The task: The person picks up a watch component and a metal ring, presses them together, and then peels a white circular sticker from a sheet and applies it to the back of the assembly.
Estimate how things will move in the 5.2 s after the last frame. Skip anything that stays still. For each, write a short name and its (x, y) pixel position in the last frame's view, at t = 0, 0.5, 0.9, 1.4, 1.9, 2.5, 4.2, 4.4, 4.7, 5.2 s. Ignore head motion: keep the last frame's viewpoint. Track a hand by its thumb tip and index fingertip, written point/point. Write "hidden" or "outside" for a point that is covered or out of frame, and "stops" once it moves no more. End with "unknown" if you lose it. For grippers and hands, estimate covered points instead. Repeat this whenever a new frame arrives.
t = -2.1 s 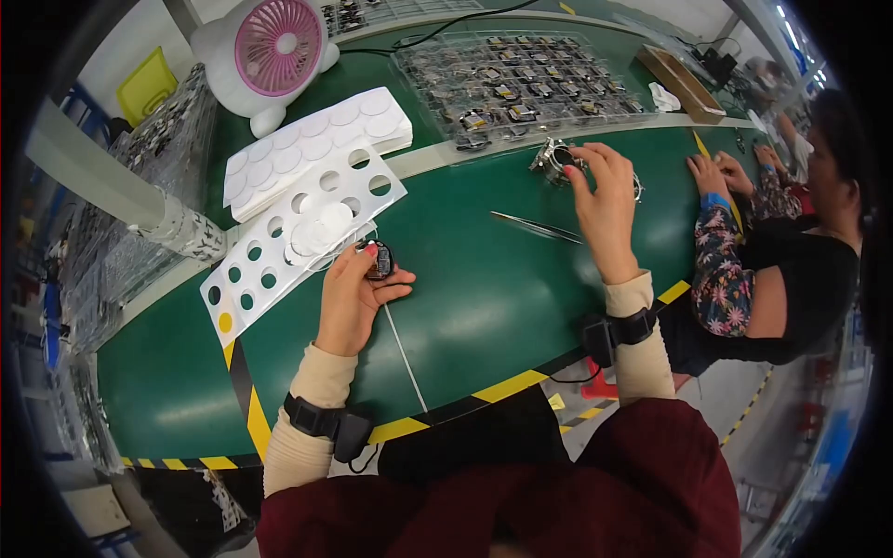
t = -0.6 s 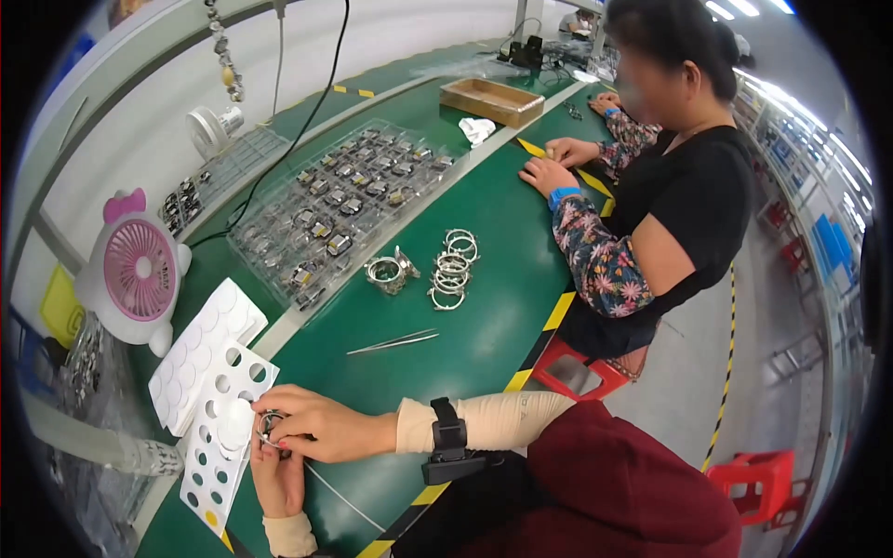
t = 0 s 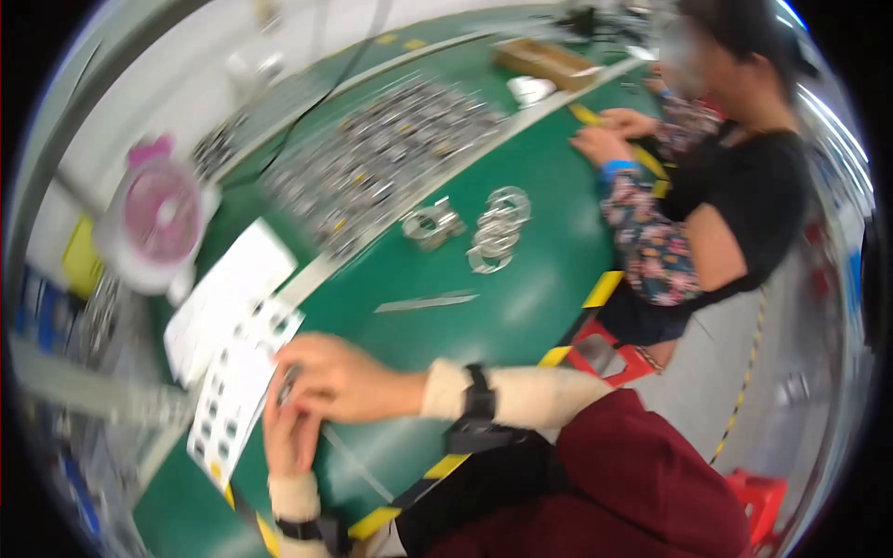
round black watch module: (287, 388) (306, 387) (309, 388) (310, 383) (318, 384) (322, 382) (324, 382) stops
silver metal watch ring: (289, 384) (302, 378) (307, 375) (307, 372) (315, 375) (321, 371) (321, 371) (321, 371) (329, 378) (329, 375)
white sticker sheet with round holes: (244, 388) (244, 388) (244, 388) (244, 388) (244, 388) (244, 388) (251, 369) stops
left hand: (291, 404)/(288, 360) (287, 390)/(296, 351) (273, 379)/(306, 350) (284, 373)/(308, 351) (294, 374)/(314, 354) (304, 375)/(319, 350) (305, 372)/(319, 350) (306, 373)/(321, 351) (316, 380)/(331, 356) (307, 377)/(328, 352)
right hand: (307, 400)/(306, 395) (320, 360)/(314, 354) (269, 307)/(267, 300) (253, 334)/(252, 336) (280, 371)/(277, 367) (252, 353)/(244, 352) (287, 303)/(285, 292) (294, 302)/(294, 292) (306, 308)/(304, 303) (280, 306)/(279, 304)

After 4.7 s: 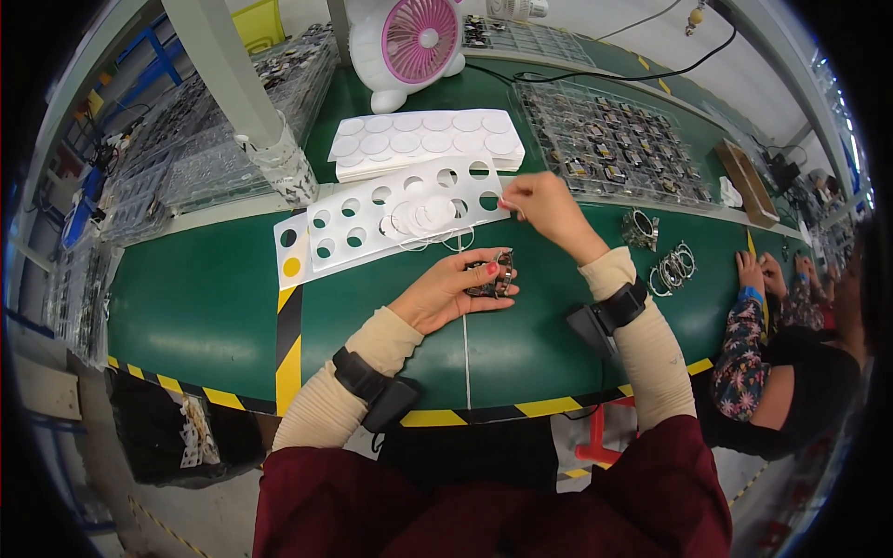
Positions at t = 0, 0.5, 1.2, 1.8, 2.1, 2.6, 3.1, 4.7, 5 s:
round black watch module: (490, 280) (491, 278) (478, 264) (492, 282) (478, 264) (491, 258) (490, 272) stops
silver metal watch ring: (498, 272) (499, 269) (489, 251) (515, 242) (527, 239) (505, 257) (490, 272) stops
left hand: (494, 264)/(508, 256) (488, 256)/(507, 252) (465, 238)/(487, 228) (495, 260)/(510, 251) (482, 262)/(493, 246) (480, 251)/(500, 234) (486, 269)/(487, 259) stops
right hand: (507, 206)/(504, 201) (485, 187)/(480, 185) (508, 266)/(511, 233) (506, 267)/(518, 213) (516, 265)/(532, 213) (503, 281)/(512, 226) (491, 298)/(498, 244) stops

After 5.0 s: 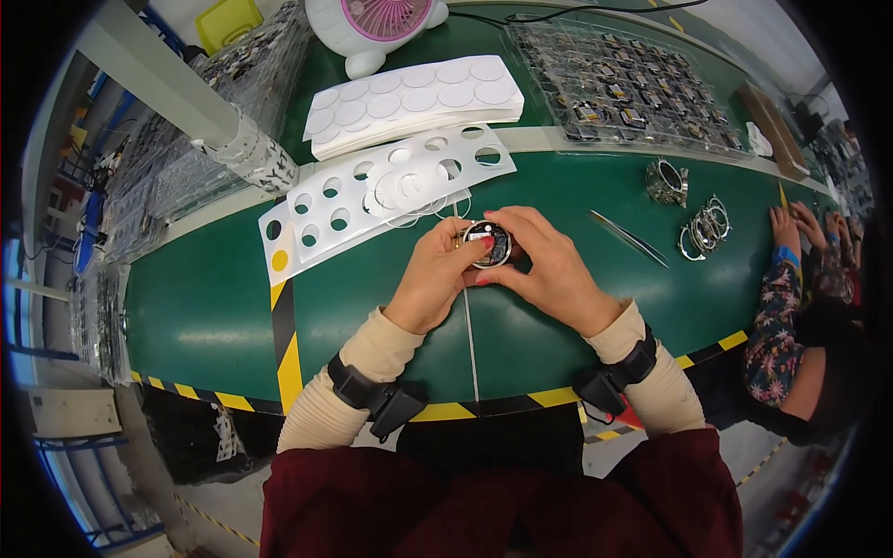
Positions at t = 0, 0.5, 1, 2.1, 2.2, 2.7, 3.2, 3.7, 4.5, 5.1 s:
left hand: (484, 240)/(487, 232) (481, 242)/(487, 233) (480, 243)/(484, 233) (494, 251)/(495, 207) (494, 256)/(494, 208) (492, 262)/(495, 215) (497, 261)/(503, 228) (497, 262)/(502, 240) (496, 254)/(495, 212) (467, 227)/(502, 238)
right hand: (487, 275)/(490, 216) (485, 275)/(491, 216) (483, 277)/(491, 220) (503, 239)/(496, 219) (501, 241)/(493, 222) (497, 251)/(492, 236) (502, 239)/(493, 217) (495, 251)/(478, 230) (500, 242)/(483, 225) (504, 231)/(497, 208)

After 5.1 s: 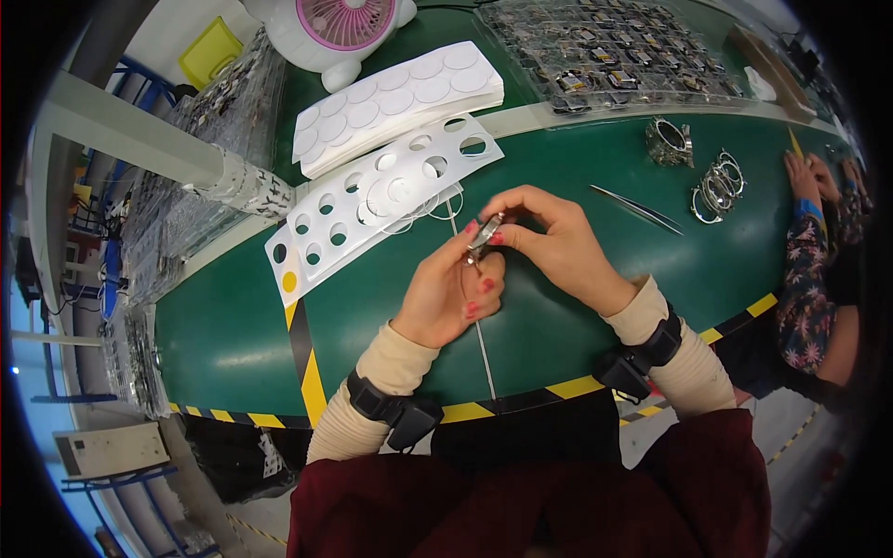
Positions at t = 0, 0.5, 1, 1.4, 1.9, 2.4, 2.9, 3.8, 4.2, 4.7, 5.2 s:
round black watch module: (486, 236) (482, 239) (474, 234) (500, 209) (579, 156) stops
silver metal watch ring: (486, 236) (482, 239) (474, 234) (500, 209) (580, 158) stops
silver metal watch ring: (670, 135) (670, 135) (670, 135) (670, 135) (674, 136) (560, 163) (462, 223) (474, 226) (475, 222) (477, 219) (480, 232)
left hand: (460, 224)/(497, 229) (474, 234)/(478, 242) (468, 229)/(475, 237) (478, 234)/(484, 218) (497, 242)/(492, 207) (488, 238)/(498, 196) (446, 222)/(469, 177) (458, 244)/(466, 186) (459, 234)/(470, 185) (446, 211)/(481, 190) (454, 218)/(488, 207)
right hand: (498, 222)/(488, 200) (501, 237)/(480, 212) (498, 229)/(482, 208) (520, 197)/(519, 179) (669, 155)/(677, 138) (587, 192)/(590, 179) (483, 238)/(464, 227) (485, 249)/(479, 242) (489, 241)/(485, 234) (488, 133)/(489, 131) (407, 154)/(408, 147)

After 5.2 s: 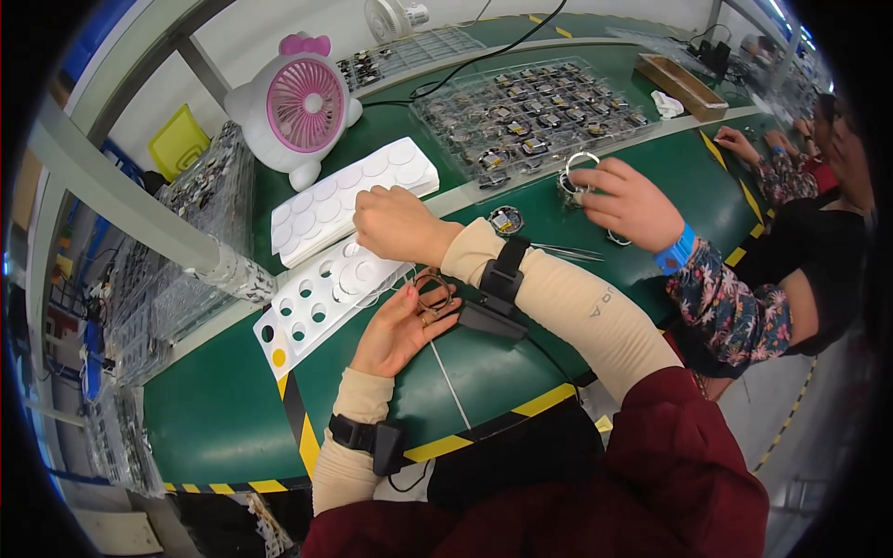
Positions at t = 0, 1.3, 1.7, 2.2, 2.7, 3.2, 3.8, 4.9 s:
silver metal watch ring: (431, 293) (367, 271) (406, 270) (453, 234) (451, 249) (428, 296) (431, 305) (424, 301)
round black watch module: hidden (440, 282) (446, 327) (446, 327) (421, 291) (429, 296) (434, 305) (427, 301)
left hand: (411, 286)/(436, 274) (366, 279)/(368, 253) (402, 281)/(408, 264) (426, 294)/(420, 281) (415, 289)/(418, 281) (430, 297)/(430, 277) (431, 302)/(429, 293) (423, 298)/(419, 288)
right hand: (367, 240)/(367, 234) (446, 276)/(435, 249) (427, 295)/(416, 249) (455, 264)/(452, 212) (459, 272)/(454, 213) (449, 316)/(421, 267) (449, 325)/(429, 284) (440, 324)/(426, 273)

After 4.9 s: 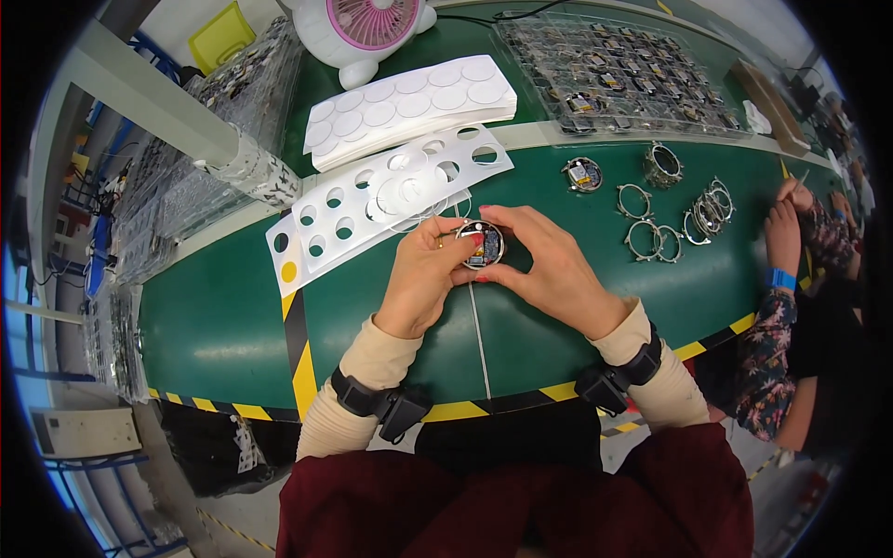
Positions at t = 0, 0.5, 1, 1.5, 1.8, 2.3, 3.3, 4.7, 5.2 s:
silver metal watch ring: (480, 244) (476, 242) (494, 233) (494, 238) (488, 233) (478, 224) (486, 237) (584, 169) (584, 169)
round black watch module: (480, 244) (477, 242) (495, 234) (495, 239) (490, 233) (480, 225) (487, 237) (584, 166) (584, 166)
silver metal watch ring: (633, 201) (633, 201) (633, 201) (633, 201) (633, 201) (633, 201) (633, 201) (627, 205) (545, 278)
left hand: (473, 237)/(470, 224) (468, 232)/(471, 221) (467, 220)/(489, 202) (494, 254)/(488, 206) (485, 241)/(485, 200) (465, 225)/(482, 202) (479, 247)/(483, 228) (493, 241)/(503, 223) (495, 245)/(506, 230)
right hand: (487, 273)/(487, 210) (487, 274)/(485, 214) (505, 235)/(497, 210) (502, 238)/(490, 216) (499, 237)/(489, 208) (504, 229)/(492, 198) (494, 241)/(481, 217) (621, 224)/(625, 214) (622, 278)/(641, 244)

